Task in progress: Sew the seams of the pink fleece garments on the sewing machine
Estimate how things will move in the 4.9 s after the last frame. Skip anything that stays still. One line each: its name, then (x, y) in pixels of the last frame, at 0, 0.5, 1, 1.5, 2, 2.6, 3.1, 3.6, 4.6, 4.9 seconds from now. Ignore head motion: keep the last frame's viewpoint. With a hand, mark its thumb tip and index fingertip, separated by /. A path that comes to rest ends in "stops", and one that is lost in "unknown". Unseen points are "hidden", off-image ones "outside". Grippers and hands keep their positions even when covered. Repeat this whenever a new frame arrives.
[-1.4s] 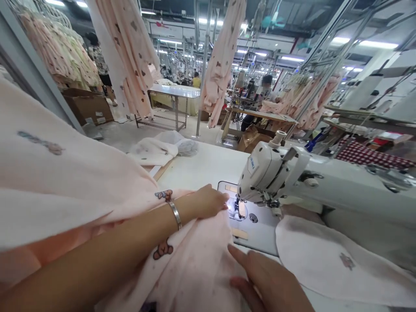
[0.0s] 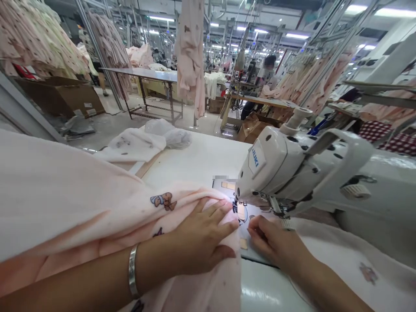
pink fleece garment with bear print: (133, 230) (136, 226) (146, 222) (158, 207) (144, 212) (161, 183) (159, 189) (156, 190) (157, 181) (161, 180)
left hand: (235, 254)/(239, 225) (237, 248)/(236, 239) (237, 236)/(233, 236) (235, 207)/(230, 212) (222, 214)/(228, 209) (229, 214)/(234, 205) (220, 249)/(214, 254) (226, 254)/(221, 245) (230, 223)/(233, 207) (232, 223)/(228, 225)
right hand: (254, 225)/(254, 231) (257, 211)/(256, 220) (241, 271)/(233, 265) (240, 239)/(233, 235) (240, 235)/(244, 242) (245, 244)/(238, 236) (240, 263)/(241, 271) (234, 258)/(232, 266) (242, 238)/(236, 240) (253, 227)/(249, 222)

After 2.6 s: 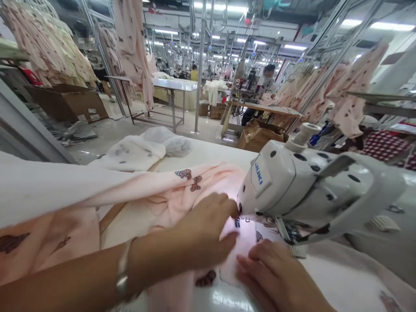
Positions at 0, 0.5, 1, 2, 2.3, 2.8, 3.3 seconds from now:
pink fleece garment with bear print: (156, 195) (153, 202) (151, 202) (153, 192) (156, 191) stops
left hand: (229, 231)/(234, 221) (219, 274)/(212, 281) (225, 281)/(219, 269) (230, 242)/(234, 222) (232, 242)/(228, 244) (234, 241)/(232, 241) (233, 240)/(228, 245)
right hand: (247, 268)/(239, 258) (242, 293)/(243, 303) (235, 286)/(233, 295) (243, 260)/(237, 261) (256, 246)/(251, 240) (245, 258)/(237, 253) (245, 260)/(237, 260)

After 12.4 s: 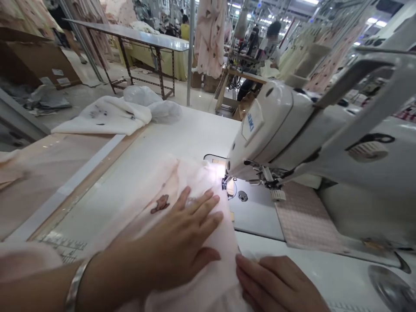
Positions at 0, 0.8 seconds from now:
small pale pink fleece panel: (182, 225) (184, 183)
left hand: (217, 250)/(224, 216) (212, 187)/(215, 164)

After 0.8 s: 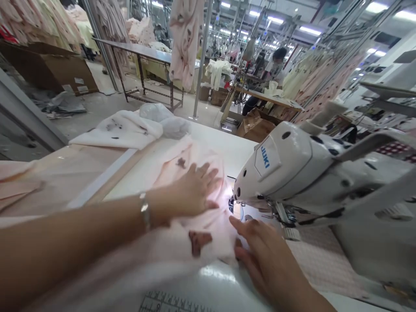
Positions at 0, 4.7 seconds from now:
small pale pink fleece panel: (192, 204) (182, 240)
left hand: (219, 210)/(223, 185) outside/(212, 303)
right hand: (238, 248)/(230, 227) (252, 309)/outside

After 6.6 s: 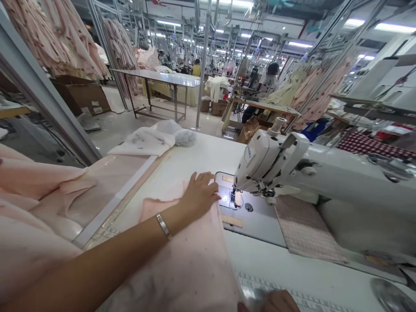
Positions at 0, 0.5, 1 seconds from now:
small pale pink fleece panel: (185, 256) (210, 285) (183, 225)

